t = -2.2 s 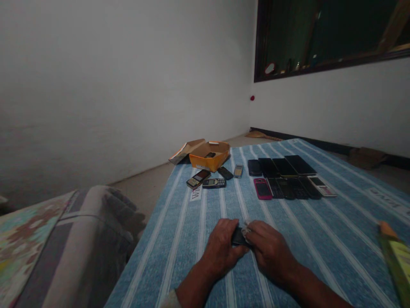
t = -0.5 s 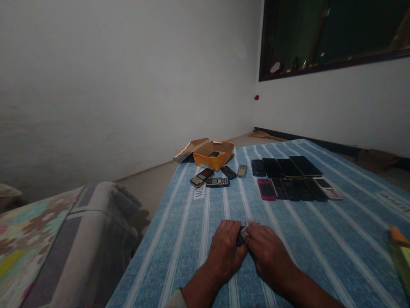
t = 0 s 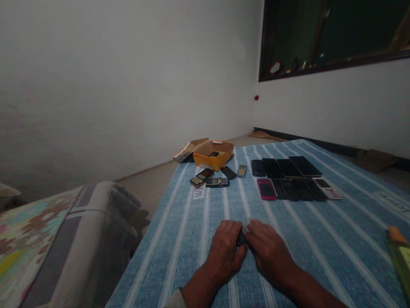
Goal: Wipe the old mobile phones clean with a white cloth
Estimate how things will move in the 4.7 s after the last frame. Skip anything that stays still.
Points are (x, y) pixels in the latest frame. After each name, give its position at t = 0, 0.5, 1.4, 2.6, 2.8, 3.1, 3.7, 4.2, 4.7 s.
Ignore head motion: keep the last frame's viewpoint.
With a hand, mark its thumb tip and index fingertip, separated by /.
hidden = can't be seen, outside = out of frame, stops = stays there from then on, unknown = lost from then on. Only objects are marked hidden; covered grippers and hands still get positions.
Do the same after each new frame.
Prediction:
small black keypad phone: (243, 236) (244, 236) (247, 233) (245, 229) (249, 228) (246, 230) (248, 227) stops
crumpled white cloth: (245, 230) (249, 227) (245, 231) (248, 225) (256, 216) (250, 218) (251, 215) (250, 217) (256, 218)
left hand: (245, 244)/(246, 233) (244, 244)/(246, 234) (246, 243)/(246, 232) (248, 237)/(244, 225) (250, 238)/(245, 223) (254, 239)/(244, 224) (253, 235)/(248, 220) (254, 235)/(251, 219) (256, 236)/(252, 222)
right hand: (255, 240)/(243, 234) (257, 239)/(245, 233) (252, 244)/(240, 238) (252, 232)/(246, 233) (261, 222)/(253, 224) (255, 228)/(249, 228) (256, 222)/(249, 224) (253, 222)/(247, 222) (262, 232)/(252, 229)

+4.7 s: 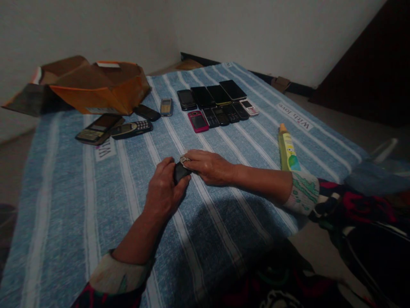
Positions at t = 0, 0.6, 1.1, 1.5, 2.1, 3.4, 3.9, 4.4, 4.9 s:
small black keypad phone: (181, 171) (181, 169) (176, 172) (174, 173) (176, 173) (172, 177) (175, 174) (171, 175) (171, 173)
crumpled white cloth: (184, 160) (188, 166) (179, 175) (175, 177) (190, 164) (179, 171) (189, 162) (177, 170) (171, 174)
left hand: (187, 176)/(182, 165) (187, 177)/(180, 169) (180, 185)/(180, 169) (179, 187)/(178, 169) (177, 190)/(179, 171) (176, 190)/(177, 170) (174, 193)/(171, 176) (173, 190)/(170, 179) (171, 187)/(169, 175)
right hand: (192, 169)/(183, 171) (195, 173)/(190, 180) (182, 183)/(183, 188) (181, 182)/(176, 186) (194, 165)/(191, 170) (186, 175)/(180, 182) (195, 160)/(185, 165) (183, 176)/(175, 177) (175, 178)/(171, 177)

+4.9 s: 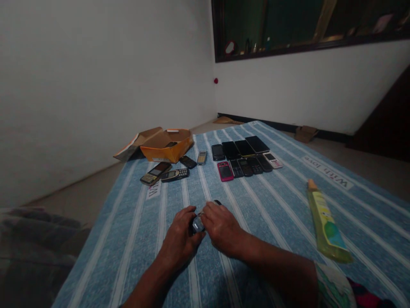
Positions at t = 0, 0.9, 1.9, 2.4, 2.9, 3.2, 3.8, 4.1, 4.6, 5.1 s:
small black keypad phone: (202, 219) (201, 206) (219, 179) (225, 170) (224, 174) stops
crumpled white cloth: (201, 218) (219, 206) (218, 210) (218, 211) (219, 213) (217, 216) (218, 216) (216, 218) (210, 215) (214, 216)
left hand: (199, 232)/(199, 219) (196, 215)/(188, 199) unknown
right hand: (204, 224)/(201, 221) (224, 205)/(216, 204) (224, 208)/(215, 210) (226, 209)/(214, 210) (226, 211)/(215, 212) (223, 213)/(214, 219) (219, 213)/(213, 213) (219, 216)/(213, 218) (211, 218)/(208, 217) (215, 215)/(211, 210)

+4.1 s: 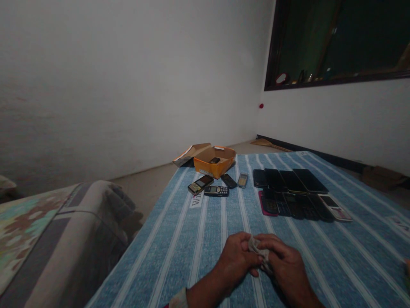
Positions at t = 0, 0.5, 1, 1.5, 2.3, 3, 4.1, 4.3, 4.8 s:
crumpled white cloth: (259, 252) (252, 245) (257, 249) (260, 251) (265, 254) (266, 252) (258, 249) stops
phone with gold QWERTY keyboard: (201, 184) (201, 184) (201, 184) (201, 184) (201, 184) (201, 184) (200, 184) (198, 185) (205, 215)
left hand: (265, 263)/(258, 247) (256, 250)/(251, 246) (260, 250)/(256, 251) (262, 249)/(256, 250) (258, 250)/(257, 248) (255, 252)/(250, 258) (200, 194)/(198, 184) (197, 194)/(195, 183) (199, 212)/(204, 212)
right hand: (263, 251)/(256, 250) (254, 249)/(249, 246) (258, 248)/(251, 239) (261, 247)/(253, 245) (258, 247)/(255, 245) (258, 254)/(253, 245) stops

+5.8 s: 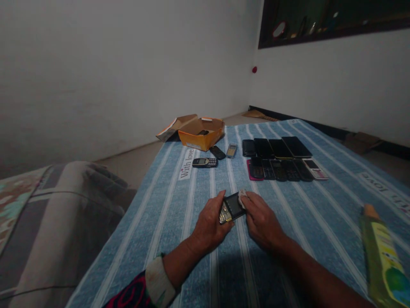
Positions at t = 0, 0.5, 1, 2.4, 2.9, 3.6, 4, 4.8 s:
crumpled white cloth: (242, 198) (234, 204) (241, 200) (235, 206) (235, 205) (236, 202) (239, 206) (238, 193)
left hand: (231, 224)/(227, 192) (231, 224)/(226, 191) (232, 230)/(225, 190) (234, 230)/(227, 191) (237, 233)/(226, 190) (244, 234)/(230, 194) (244, 234)/(230, 193) (241, 232)/(228, 192)
right hand: (251, 210)/(236, 196) (245, 220)/(231, 208) (251, 213)/(237, 201) (244, 219)/(232, 209) (245, 219)/(233, 210) (247, 216)/(234, 207) (249, 221)/(237, 214) (245, 206)/(234, 197)

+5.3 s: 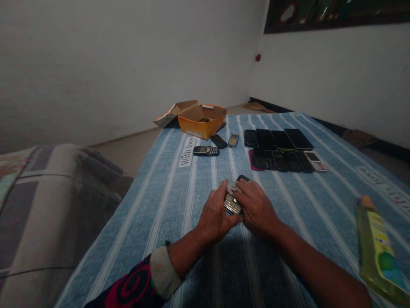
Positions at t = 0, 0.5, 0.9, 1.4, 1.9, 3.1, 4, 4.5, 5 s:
crumpled white cloth: (233, 188) (240, 182) (241, 189) (244, 185) (247, 184) (239, 178) (238, 189) (239, 192) (230, 200)
left hand: (239, 216)/(228, 180) (239, 219)/(227, 180) (236, 216)/(227, 180) (235, 215)/(227, 181) (234, 214)/(227, 183) (234, 212)/(228, 183) (234, 213)/(229, 183) (235, 212)/(228, 182) (234, 209)/(227, 182)
right hand: (239, 202)/(230, 193) (244, 196)/(235, 188) (247, 203)/(238, 194) (250, 201)/(242, 193) (253, 198)/(245, 190) (242, 189)/(234, 182) (244, 201)/(235, 199) (245, 204)/(236, 201) (239, 210)/(227, 206)

